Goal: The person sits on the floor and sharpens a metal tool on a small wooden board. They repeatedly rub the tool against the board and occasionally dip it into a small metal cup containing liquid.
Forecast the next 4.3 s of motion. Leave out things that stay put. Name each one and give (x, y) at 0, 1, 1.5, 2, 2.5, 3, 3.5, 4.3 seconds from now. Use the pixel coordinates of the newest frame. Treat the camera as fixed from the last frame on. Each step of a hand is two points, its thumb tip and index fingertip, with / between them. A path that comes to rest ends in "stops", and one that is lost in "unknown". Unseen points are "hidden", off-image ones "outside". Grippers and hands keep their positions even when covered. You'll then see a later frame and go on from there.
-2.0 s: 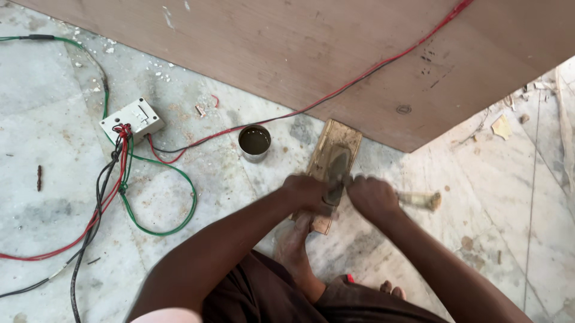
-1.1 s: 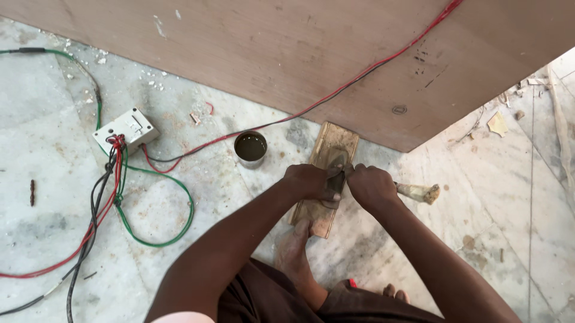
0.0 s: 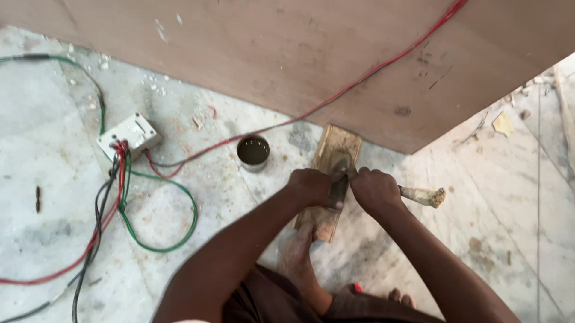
metal chisel with green and cream handle: (400, 190) (400, 214) (400, 194) (398, 191) (398, 214) (400, 203) (401, 191) (401, 199)
left hand: (339, 215)/(335, 184) (331, 233)/(332, 202) (337, 219)/(330, 190) (335, 219)/(330, 187) (330, 235)/(338, 193) (336, 230)/(341, 185) (338, 217)/(338, 180) (343, 215)/(342, 181)
right hand: (362, 193)/(358, 181) (360, 205)/(358, 195) (362, 194)/(358, 179) (360, 189)/(357, 178) (360, 205)/(357, 194) (360, 198)/(357, 188) (363, 188)/(362, 182) (362, 191)/(360, 181)

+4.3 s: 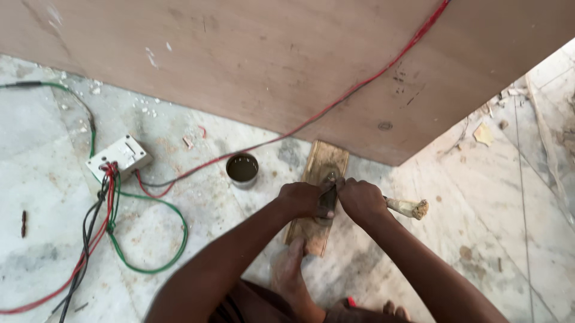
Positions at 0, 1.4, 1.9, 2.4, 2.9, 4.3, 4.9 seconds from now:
metal chisel with green and cream handle: (386, 202) (393, 199) (390, 201) (391, 214) (391, 209) (378, 230) (379, 243)
left hand: (331, 220)/(329, 186) (333, 230)/(332, 187) (334, 227)/(331, 189) (331, 236)/(330, 195) (331, 237)/(331, 192) (324, 178)/(315, 161) (369, 221)/(365, 207)
right hand: (349, 195)/(347, 186) (354, 199)/(351, 189) (353, 199)/(351, 191) (351, 204)/(349, 193) (352, 207)/(349, 196) (345, 198)/(346, 204) (390, 213)/(368, 222)

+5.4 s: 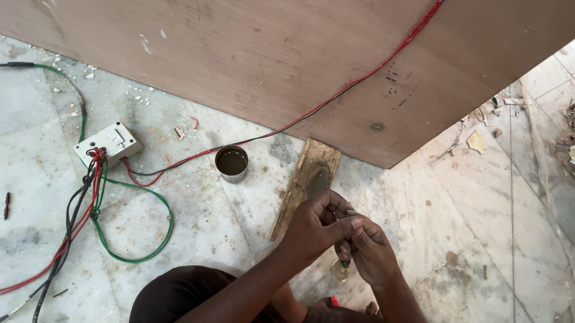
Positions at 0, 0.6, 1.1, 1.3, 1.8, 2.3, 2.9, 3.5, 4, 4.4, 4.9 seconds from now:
metal chisel with green and cream handle: (347, 246) (345, 246) (348, 248) (350, 247) (349, 251) (349, 259) (349, 259) (342, 258) stops
left hand: (356, 220)/(349, 212) (345, 207)/(346, 202) (339, 201)/(346, 201) (341, 205)/(348, 202) (346, 218)/(347, 202) (347, 218)/(344, 202) (345, 213)/(341, 199) (340, 208)/(336, 196) (354, 220)/(337, 196) (358, 230)/(341, 198) (359, 231)/(344, 199)
right hand: (361, 225)/(345, 232) (363, 224)/(342, 231) (367, 227)/(347, 236) (366, 228)/(349, 240) (367, 228)/(349, 241) (363, 228)/(348, 242) (363, 228)/(344, 240) (355, 227)/(335, 237) (352, 228)/(337, 239) (356, 231)/(345, 241) (360, 231)/(342, 241)

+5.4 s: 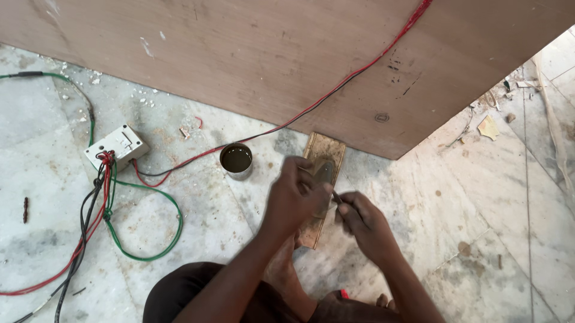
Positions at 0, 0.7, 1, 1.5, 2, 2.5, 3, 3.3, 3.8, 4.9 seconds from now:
metal chisel with green and cream handle: (356, 224) (377, 201) (377, 198) (377, 196) (377, 191) (376, 217) (376, 193) (377, 214) (378, 195) (381, 193)
left hand: (328, 189)/(312, 170) (309, 210)/(319, 189) (314, 213)/(326, 188) (326, 218)/(328, 183) (325, 225)/(320, 195) (318, 241)/(321, 201) (324, 227)/(326, 187) (316, 242)/(318, 207) (326, 226)/(317, 196) (329, 225)/(331, 182)
right hand: (344, 206)/(337, 206) (341, 195)/(340, 196) (341, 195)/(340, 196) (340, 194)/(342, 191) (343, 196)/(344, 192) (343, 209)/(344, 203) (343, 197)/(344, 192) (341, 210)/(341, 200) (344, 196)/(347, 195) (347, 201)/(348, 197)

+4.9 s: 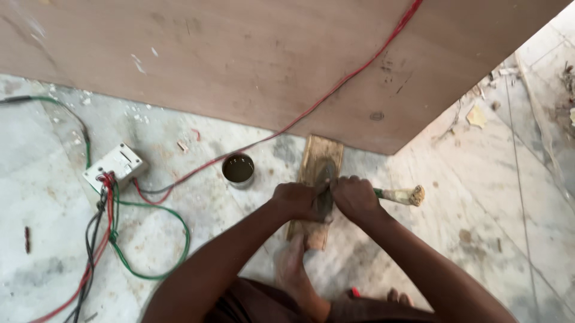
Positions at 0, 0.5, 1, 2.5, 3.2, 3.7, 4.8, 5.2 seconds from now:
metal chisel with green and cream handle: (376, 193) (378, 193) (376, 217) (375, 214) (377, 215) (376, 208) (379, 211) (377, 203)
left hand: (328, 229)/(326, 185) (330, 231)/(327, 189) (325, 244)/(324, 202) (324, 233)/(317, 207) (329, 237)/(325, 205) (326, 237)/(319, 203) (324, 237)/(326, 193) (322, 236)/(324, 192)

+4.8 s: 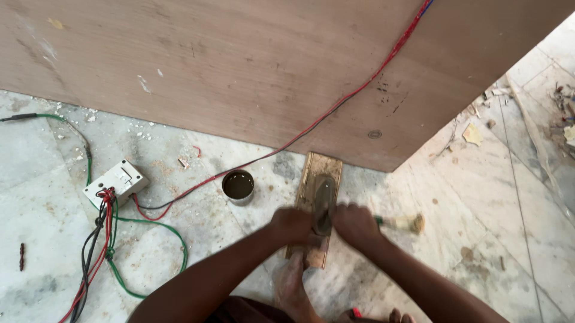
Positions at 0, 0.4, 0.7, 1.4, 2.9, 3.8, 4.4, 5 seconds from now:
metal chisel with green and cream handle: (377, 221) (375, 213) (376, 223) (377, 227) (378, 231) (376, 215) (377, 235) (375, 205)
left hand: (323, 248)/(325, 203) (322, 247)/(323, 203) (321, 253)/(319, 210) (320, 256)/(314, 222) (319, 261)/(326, 216) (325, 247)/(321, 209) (323, 259)/(322, 217) (327, 244)/(320, 212)

